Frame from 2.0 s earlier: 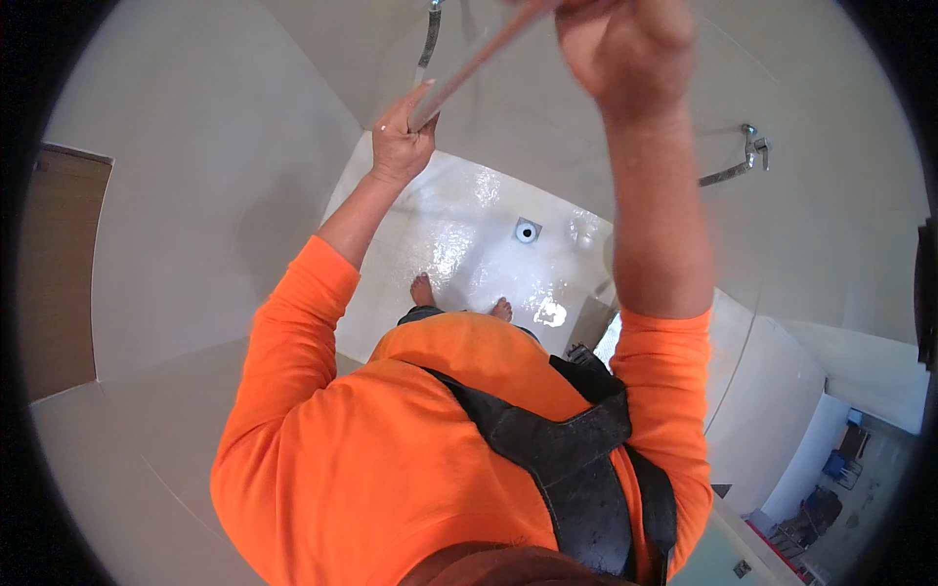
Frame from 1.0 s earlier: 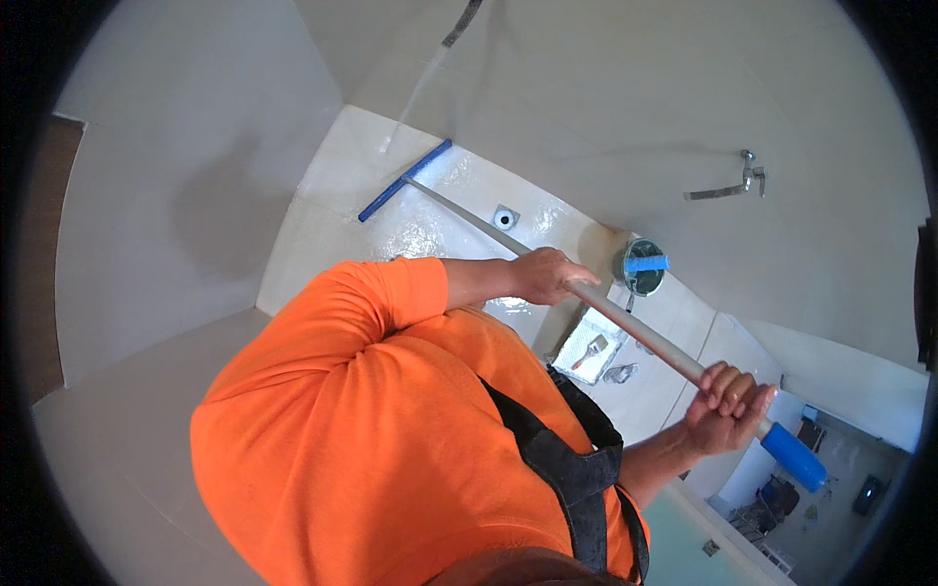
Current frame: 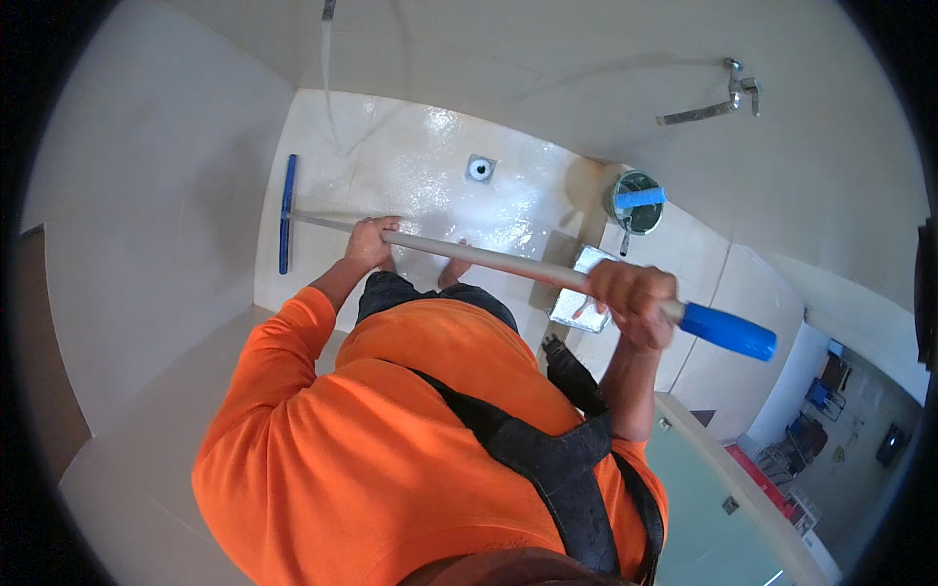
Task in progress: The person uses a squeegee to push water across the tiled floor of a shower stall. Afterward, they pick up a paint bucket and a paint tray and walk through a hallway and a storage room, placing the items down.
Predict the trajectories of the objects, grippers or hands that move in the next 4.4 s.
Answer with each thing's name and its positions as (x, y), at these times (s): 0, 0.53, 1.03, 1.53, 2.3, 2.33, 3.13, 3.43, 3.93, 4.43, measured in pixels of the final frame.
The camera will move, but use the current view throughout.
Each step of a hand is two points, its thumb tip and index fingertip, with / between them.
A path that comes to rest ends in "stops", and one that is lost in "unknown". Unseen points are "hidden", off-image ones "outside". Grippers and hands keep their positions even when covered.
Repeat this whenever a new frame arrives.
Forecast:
long-handled blue floor squeegee: (447, 249) (445, 218) (540, 182) (529, 102) (493, 161) (498, 169) (613, 270) (610, 278) (582, 194) (524, 100)
left hand: (391, 237)/(399, 220) (439, 230)/(446, 200) (534, 184)/(542, 147) (546, 140)/(556, 125) (532, 155)/(536, 184) (541, 158)/(545, 185) (708, 289)/(692, 297) (705, 285)/(687, 296) (671, 120)/(660, 146) outside/(554, 16)
right hand: (657, 312)/(643, 320) (770, 177)/(755, 198) unknown

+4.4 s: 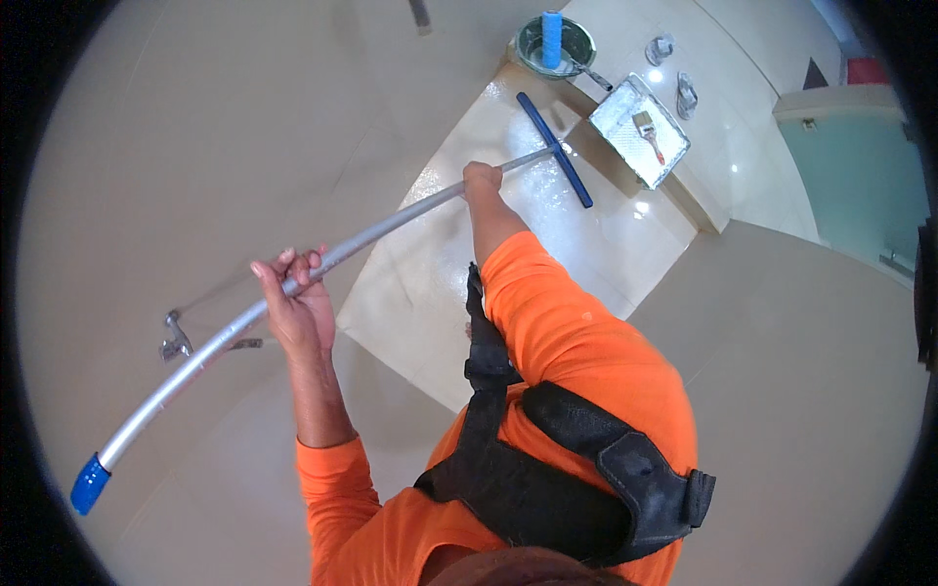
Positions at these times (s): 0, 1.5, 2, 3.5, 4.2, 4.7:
long-handled blue floor squeegee: (410, 212) (428, 357) (429, 359) (356, 354) (577, 381) (544, 398)
left hand: (252, 273)/(293, 261) (332, 509)/(364, 486) (345, 494)/(375, 469) (374, 357)/(372, 333) (576, 357)/(594, 345) (536, 368)/(551, 362)
right hand: (468, 179)/(482, 170) (461, 281)/(471, 273) (475, 279)/(476, 272) outside/(116, 429) (809, 527)/(784, 525) (669, 524)/(656, 526)

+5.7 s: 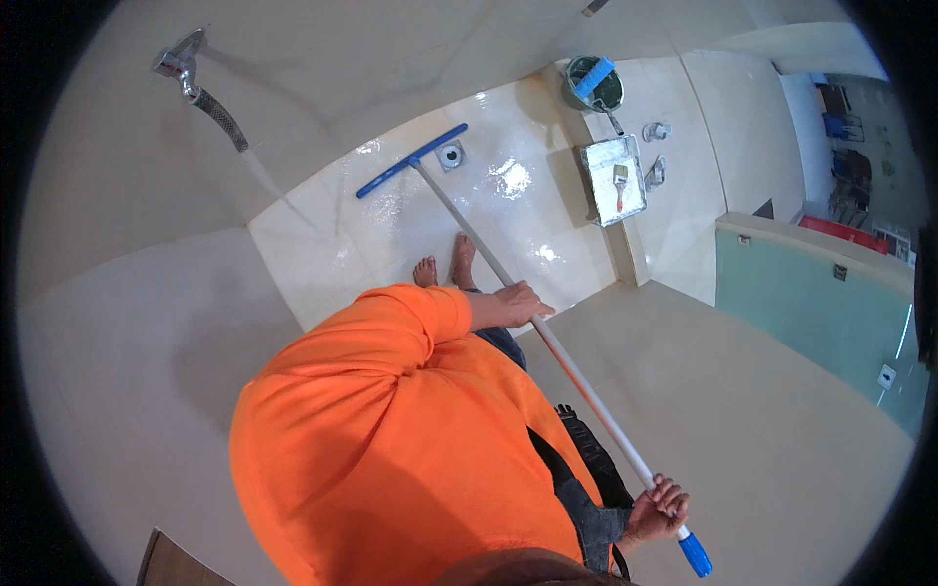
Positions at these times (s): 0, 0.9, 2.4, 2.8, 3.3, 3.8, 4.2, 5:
long-handled blue floor squeegee: (539, 325) (569, 338) (524, 216) (589, 178) (459, 164) (441, 149) (451, 133) (369, 157)
left hand: (535, 313)/(547, 314) (561, 327)/(579, 322) (491, 229)/(487, 202) (531, 200)/(527, 167) (464, 190)/(454, 178) (456, 185)/(451, 173) (466, 152)/(466, 139) (430, 135)/(430, 114)
right hand: (688, 504)/(670, 511) (722, 515)/(704, 524) (764, 125)/(761, 150) (875, 122)/(813, 53) (810, 172)/(781, 129) (761, 165)/(753, 144) (778, 195)/(772, 178) (649, 142)/(634, 139)

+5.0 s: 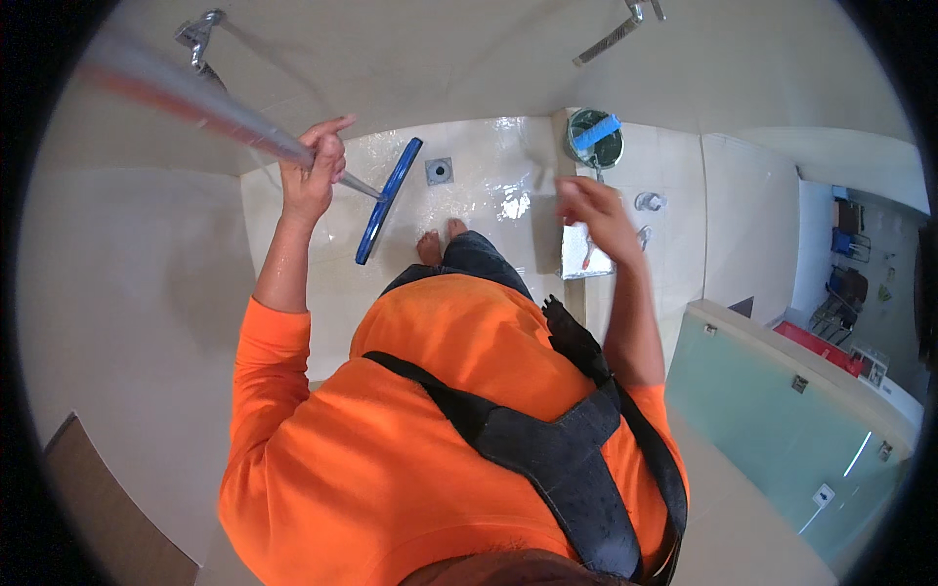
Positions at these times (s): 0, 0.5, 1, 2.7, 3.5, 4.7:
long-handled blue floor squeegee: (286, 146) (394, 125) (430, 167) (408, 261) (259, 199) (520, 197)
left hand: (334, 139)/(349, 121) (401, 109)/(435, 113) (366, 106)/(421, 96) (428, 329)/(444, 279) (295, 161)/(290, 134) (501, 213)/(515, 181)
right hand: (567, 190)/(557, 186) (456, 161)/(423, 177) (495, 165)/(493, 167) (410, 224)/(409, 231) (575, 61)/(515, 47) (881, 239)/(859, 240)

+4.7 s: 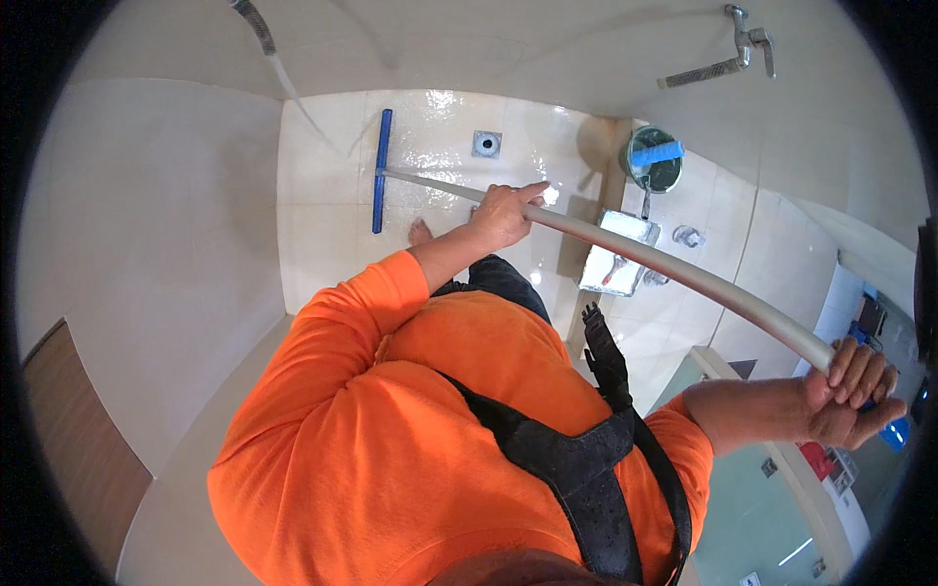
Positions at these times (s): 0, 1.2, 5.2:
long-handled blue floor squeegee: (545, 217) (626, 274) (490, 334)
left hand: (525, 216)/(548, 186) (629, 263)/(644, 246) (484, 330)/(503, 312)

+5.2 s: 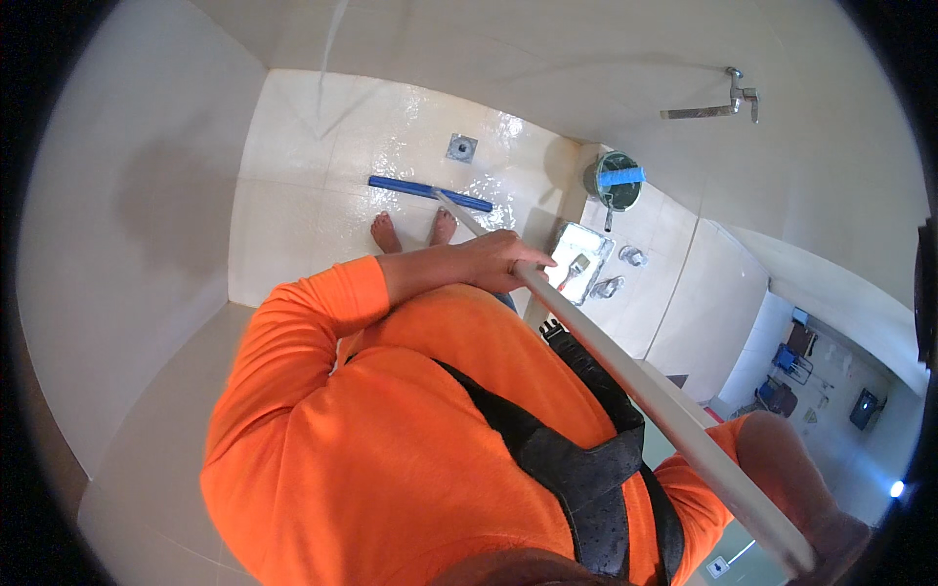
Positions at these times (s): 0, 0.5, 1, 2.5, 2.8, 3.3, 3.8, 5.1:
long-handled blue floor squeegee: (539, 286) (545, 238) (471, 209) (588, 198) (482, 180) (401, 151) (143, 144) (115, 272)
left hand: (536, 281)/(553, 264) (549, 224)/(566, 208) (447, 197)/(446, 177) (532, 205)/(544, 175) (392, 191)/(394, 170) (348, 166)/(347, 150) (164, 122)/(168, 121) (114, 247)/(116, 248)

